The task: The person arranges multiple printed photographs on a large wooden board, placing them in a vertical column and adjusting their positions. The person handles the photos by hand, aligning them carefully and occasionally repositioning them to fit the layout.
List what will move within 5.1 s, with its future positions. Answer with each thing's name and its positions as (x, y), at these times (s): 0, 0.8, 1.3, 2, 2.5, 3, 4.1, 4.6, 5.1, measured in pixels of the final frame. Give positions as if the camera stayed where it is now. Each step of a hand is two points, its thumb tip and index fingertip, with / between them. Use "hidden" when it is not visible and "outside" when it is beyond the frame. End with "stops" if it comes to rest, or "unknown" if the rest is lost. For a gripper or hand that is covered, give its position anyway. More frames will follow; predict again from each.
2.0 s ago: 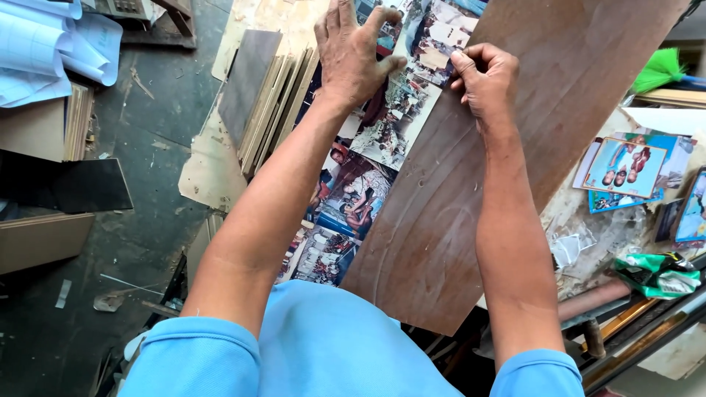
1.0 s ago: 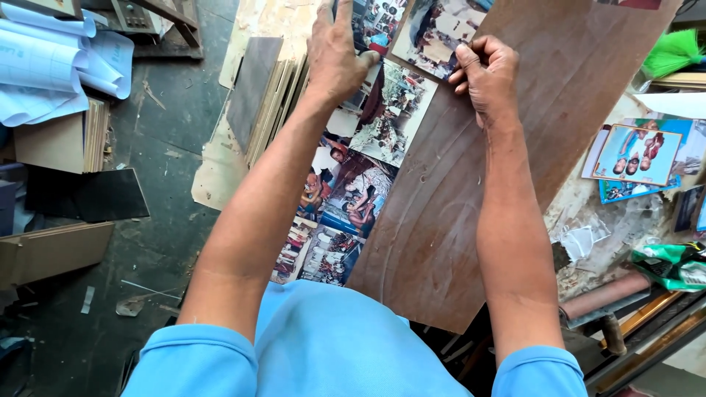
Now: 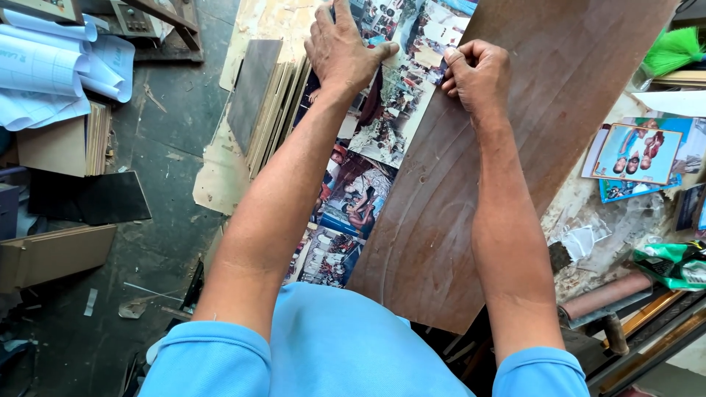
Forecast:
pale photo of a gathering with blue and maroon corner: (437, 39) (436, 39) (434, 31) (431, 22) (431, 22) (431, 22) (431, 22) (431, 22) hidden
photo of people in orange with blue edge: hidden hidden hidden hidden outside outside outside outside (283, 91)
right hand: (450, 50)/(449, 58) (435, 58)/(450, 65) unknown

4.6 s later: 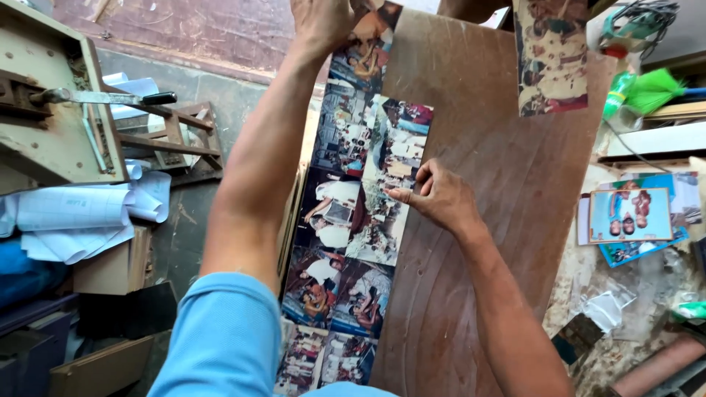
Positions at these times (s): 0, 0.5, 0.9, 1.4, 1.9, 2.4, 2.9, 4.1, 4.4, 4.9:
photo of people in orange with blue edge: (329, 135) (272, 261) outside outside outside outside outside outside outside outside
group photo of a crowd in white and red: (346, 361) (346, 361) (346, 361) (346, 361) (346, 361) (346, 361) (346, 361) (346, 361) (366, 359) (371, 364)
right hand: (391, 198)/(422, 185) (420, 216)/(440, 221) (403, 366)/(409, 363) outside outside outside outside outside outside outside

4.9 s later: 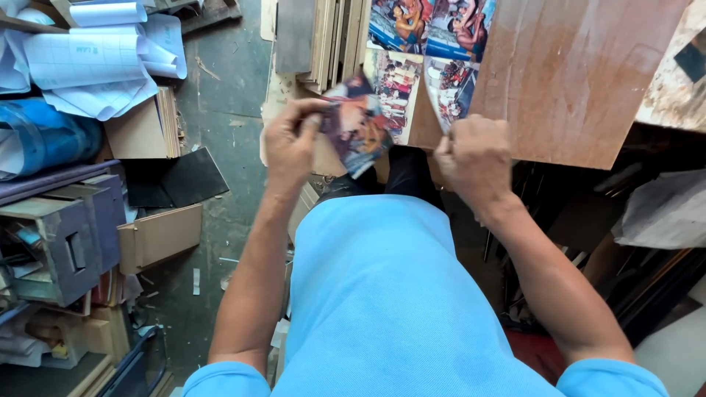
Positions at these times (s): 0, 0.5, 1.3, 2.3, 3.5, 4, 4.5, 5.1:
photo of people in orange with blue edge: (355, 124) (404, 121) (475, 117) (458, 106) (449, 106) (438, 108) stops
group photo of a crowd in white and red: (451, 94) (483, 125) (354, 46) (332, 15) (310, 38) (285, 58) (284, 63) (242, 84)
left hand: (317, 116)/(324, 105) (449, 138)/(425, 158) (334, 65)/(348, 69) (329, 49)/(333, 44) (311, 67)/(315, 60) (289, 82)/(293, 78) (289, 89)/(293, 87) (255, 108)/(257, 104)
right hand: (449, 137)/(453, 140) (433, 178)/(439, 177) (466, 141)/(462, 143) (451, 129)/(450, 133) (443, 125)/(455, 123) (441, 152)/(477, 123) (434, 150)/(471, 110) (413, 126)/(446, 68)

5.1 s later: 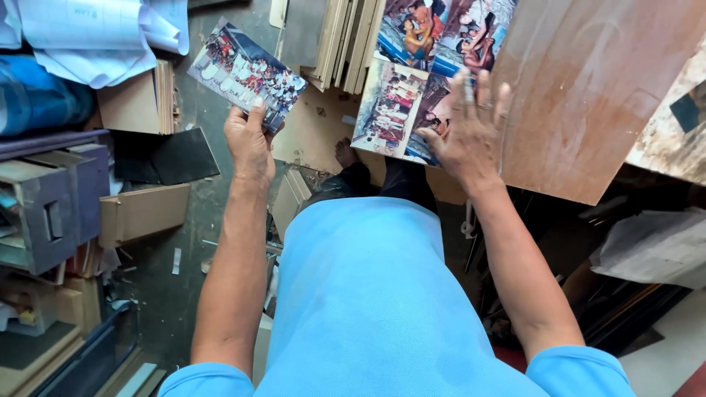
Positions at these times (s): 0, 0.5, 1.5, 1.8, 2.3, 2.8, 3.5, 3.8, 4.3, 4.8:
group photo of a crowd in white and red: (247, 75) (246, 86) outside outside outside outside outside outside outside outside
left hand: (258, 98)/(261, 94) (258, 106)/(260, 102) (420, 20)/(417, 19) outside outside outside outside outside outside outside
right hand: (417, 133)/(457, 77) (417, 166)/(466, 110) (469, 44)/(464, 35) outside outside outside outside outside outside outside

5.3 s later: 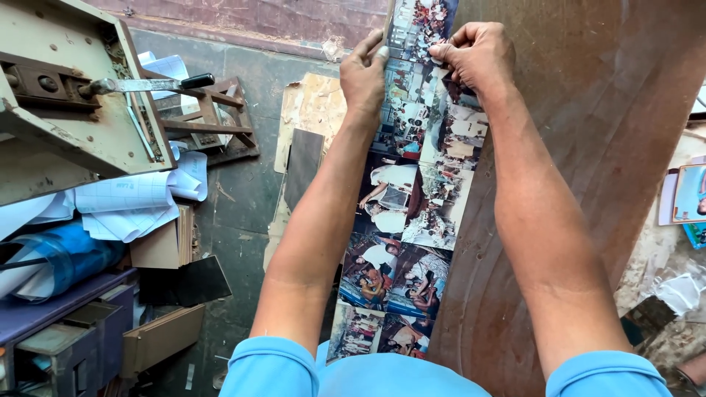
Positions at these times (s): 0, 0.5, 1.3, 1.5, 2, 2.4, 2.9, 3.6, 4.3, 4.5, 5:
left hand: (385, 46)/(380, 29) (396, 41)/(387, 40) (397, 47)/(371, 16) (400, 24)/outside outside (434, 70)/(420, 24) (426, 99)/(443, 80) (424, 105)/(440, 83) (441, 111)/(438, 79) (439, 107)/(438, 76) (431, 103)/(437, 73)
right hand: (433, 50)/(446, 52) (431, 51)/(444, 53) (430, 54)/(445, 54) (430, 57)/(448, 61) (431, 51)/(450, 56) (450, 58)/(454, 59) (499, 101)/(507, 97) (485, 102)/(491, 105) (490, 86)/(500, 80) (478, 78)/(484, 62) (492, 67)/(487, 42)

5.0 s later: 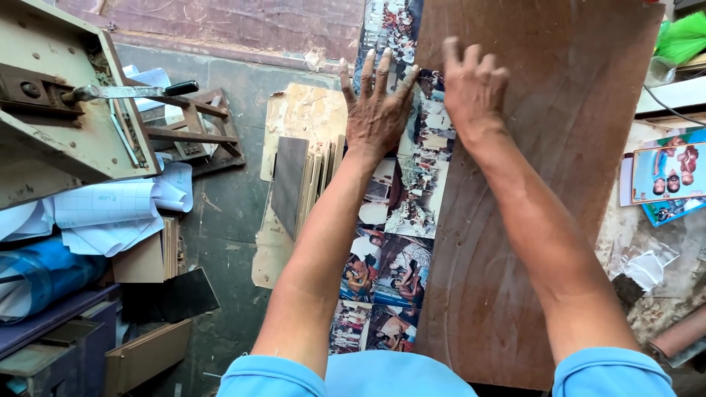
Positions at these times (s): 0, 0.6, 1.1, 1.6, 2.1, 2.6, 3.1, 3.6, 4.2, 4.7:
cream-toned photo with crimson edge: (466, 15) (466, 15) (443, 12) (443, 41) (432, 46) (430, 46) (433, 45) (431, 40) (435, 31) (432, 26)
left hand: (412, 94)/(415, 66) (406, 90)/(395, 54) (404, 93)/(390, 55) (394, 75)/(364, 36) (394, 61)/(340, 28) (399, 65)/(338, 30) (402, 66)/(331, 27) (402, 67)/(331, 27) (403, 66)/(330, 27) (409, 70)/(326, 22)
right hand: (464, 59)/(458, 37) (469, 46)/(478, 51) (466, 27)/(465, 31) (462, 59)/(463, 58) (452, 66)/(452, 66) (447, 68)/(449, 70) (447, 68)/(451, 75) (445, 68)/(451, 77) (440, 68)/(449, 77) (435, 69)/(455, 84)

